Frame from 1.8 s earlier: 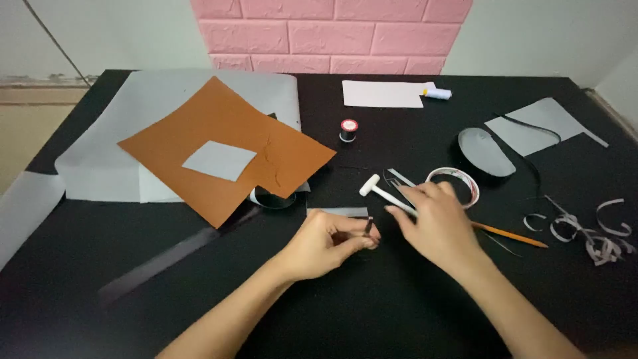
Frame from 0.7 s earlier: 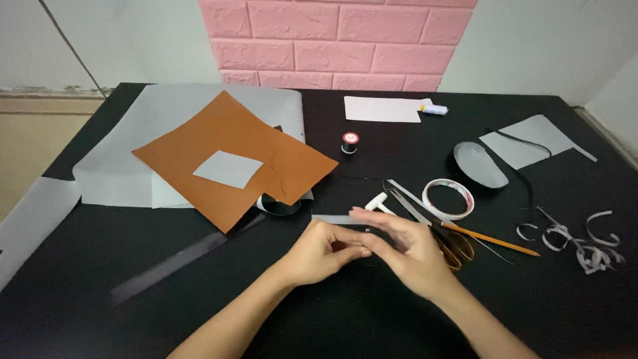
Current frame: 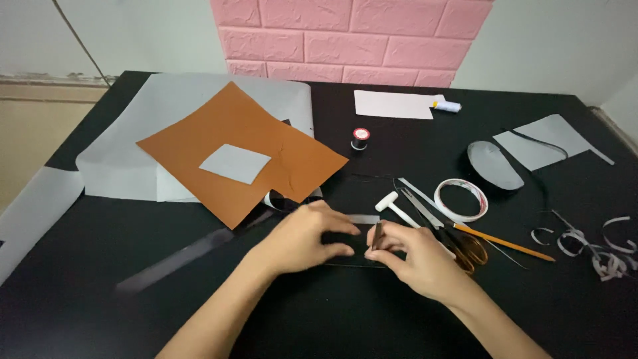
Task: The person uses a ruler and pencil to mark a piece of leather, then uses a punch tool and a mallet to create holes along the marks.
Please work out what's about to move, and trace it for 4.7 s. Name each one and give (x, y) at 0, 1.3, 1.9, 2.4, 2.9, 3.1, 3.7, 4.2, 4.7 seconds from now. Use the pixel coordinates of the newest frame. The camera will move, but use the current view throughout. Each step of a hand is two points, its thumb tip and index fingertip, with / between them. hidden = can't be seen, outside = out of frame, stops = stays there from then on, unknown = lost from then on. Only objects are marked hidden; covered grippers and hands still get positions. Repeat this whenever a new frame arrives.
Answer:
white mallet: (402, 213) (402, 213) (402, 213) (402, 213) (402, 213) (402, 213) (404, 197) (364, 199) (365, 198)
metal pronged punch tool: (376, 237) (381, 245) (380, 239) (365, 234) (358, 234) (339, 209) (366, 234) stops
left hand: (352, 255)/(359, 234) (358, 266)/(369, 254) (356, 256)/(366, 250) (370, 244)/(375, 216) (362, 233)/(366, 224) (341, 200)/(349, 198) (373, 230)/(374, 212) stops
right hand: (367, 255)/(368, 249) (367, 254)/(372, 258) (370, 252)/(368, 249) (357, 257)/(358, 251) (376, 264)/(367, 255) (378, 266)/(364, 247) (408, 213)/(411, 207) (380, 227)/(375, 208) (382, 226)/(373, 206)

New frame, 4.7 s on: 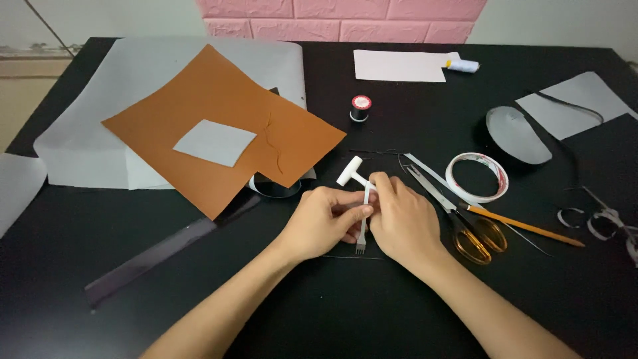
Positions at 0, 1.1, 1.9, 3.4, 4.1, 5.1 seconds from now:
white mallet: (362, 181) (361, 181) (362, 180) (362, 181) (431, 174) (416, 210)
metal pronged punch tool: (364, 220) (364, 221) (362, 218) (365, 221) (376, 229) (374, 233)
left hand: (371, 211)/(373, 192) (371, 214)/(374, 197) (368, 210)/(370, 193) (373, 217)/(380, 207) (378, 242)/(383, 230) (374, 254)/(380, 237)
right hand: (383, 209)/(373, 187) (384, 212)/(374, 188) (384, 210)/(374, 186) (382, 213)/(373, 185) (415, 197)/(410, 183) (437, 228)/(419, 209)

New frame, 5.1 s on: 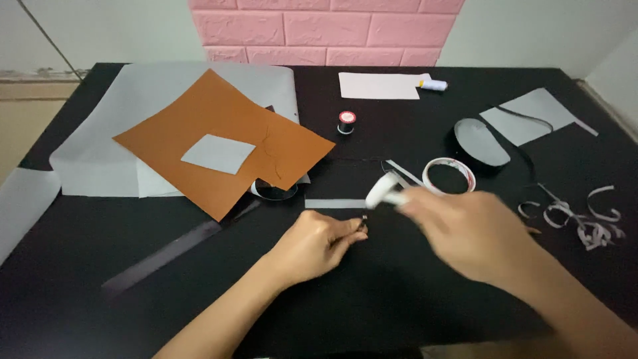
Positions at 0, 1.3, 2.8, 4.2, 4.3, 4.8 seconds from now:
white mallet: (395, 197) (360, 181) stops
left hand: (363, 241)/(368, 227) (365, 233)/(371, 224) (361, 211)/(363, 198) (364, 211)/(362, 196) (364, 211)/(363, 197) (365, 213)/(369, 203)
right hand: (413, 213)/(399, 200) (361, 192)/(370, 193) (369, 195)/(370, 191) (366, 192)/(372, 189) stops

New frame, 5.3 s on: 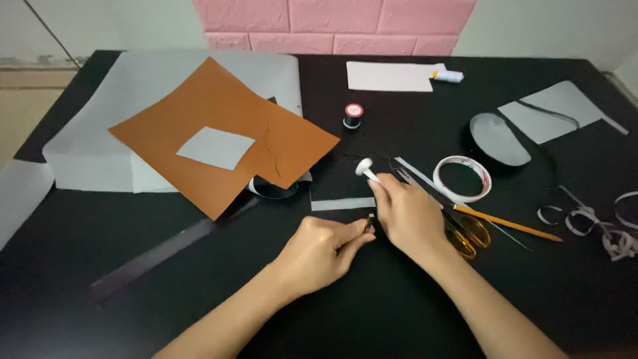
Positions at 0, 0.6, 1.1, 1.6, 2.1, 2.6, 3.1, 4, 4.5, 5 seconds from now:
white mallet: (372, 176) (393, 208) (415, 190) (409, 172) (356, 185) stops
metal pronged punch tool: (370, 223) (370, 228) (373, 226) (371, 226) (357, 219) (344, 208) (352, 218) stops
left hand: (368, 238)/(372, 228) (372, 244)/(371, 240) (373, 244)/(369, 240) (372, 244)/(368, 239) (362, 233)/(365, 233) (353, 208)/(357, 203) (359, 214)/(363, 212) stops
right hand: (375, 185)/(378, 184) (405, 224)/(411, 215) (436, 215)/(417, 210) (419, 190)/(414, 184) (356, 198)/(368, 201) (356, 198)/(366, 199) (364, 201)/(365, 197) stops

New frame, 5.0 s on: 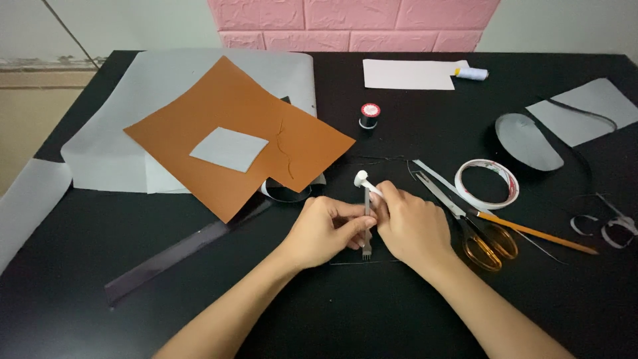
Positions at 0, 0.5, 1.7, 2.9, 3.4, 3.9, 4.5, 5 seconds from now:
white mallet: (371, 186) (370, 187) (419, 207) (403, 183) (369, 184) stops
metal pronged punch tool: (367, 223) (379, 225) (383, 238) (382, 235) (368, 221) (368, 222) (367, 221) (385, 226)
left hand: (373, 221)/(379, 216) (382, 239)/(377, 246) (385, 259)/(386, 250) (385, 256)/(387, 250) (381, 230)/(383, 229) (373, 220)/(378, 221) (372, 219)/(376, 227) (384, 241)/(389, 243)
right hand: (380, 203)/(380, 201) (378, 215)/(381, 202) (448, 230)/(416, 202) (411, 202)/(400, 168) (371, 202)/(373, 185) (379, 196)/(376, 181) (379, 199)/(372, 181) (373, 197)/(372, 185)

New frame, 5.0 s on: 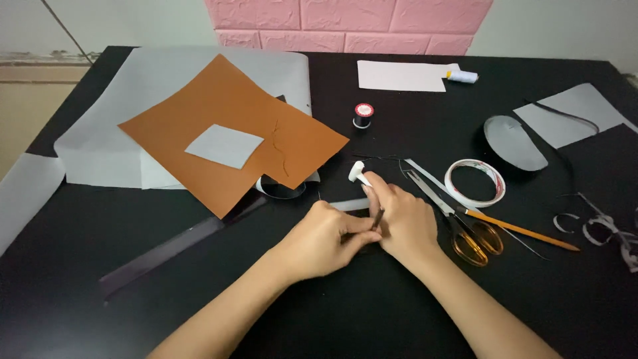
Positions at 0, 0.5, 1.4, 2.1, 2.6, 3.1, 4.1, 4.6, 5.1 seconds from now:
white mallet: (364, 179) (365, 178) (436, 181) (403, 204) (363, 178) stops
metal pronged punch tool: (377, 221) (371, 232) (372, 230) (374, 230) (365, 228) (338, 203) (352, 219) stops
left hand: (376, 236)/(381, 238) (371, 246)/(372, 241) (373, 249)/(368, 249) (377, 251)/(369, 255) (371, 244)/(372, 244) (343, 203)/(349, 209) (357, 221)/(359, 227) (361, 223)/(358, 235) (358, 222)/(356, 234)
right hand: (366, 194)/(365, 182) (369, 190)/(366, 178) (453, 208)/(440, 168) (431, 222)/(398, 192) (367, 192)/(367, 176) (369, 194)/(366, 182) (368, 194)/(365, 178) stops

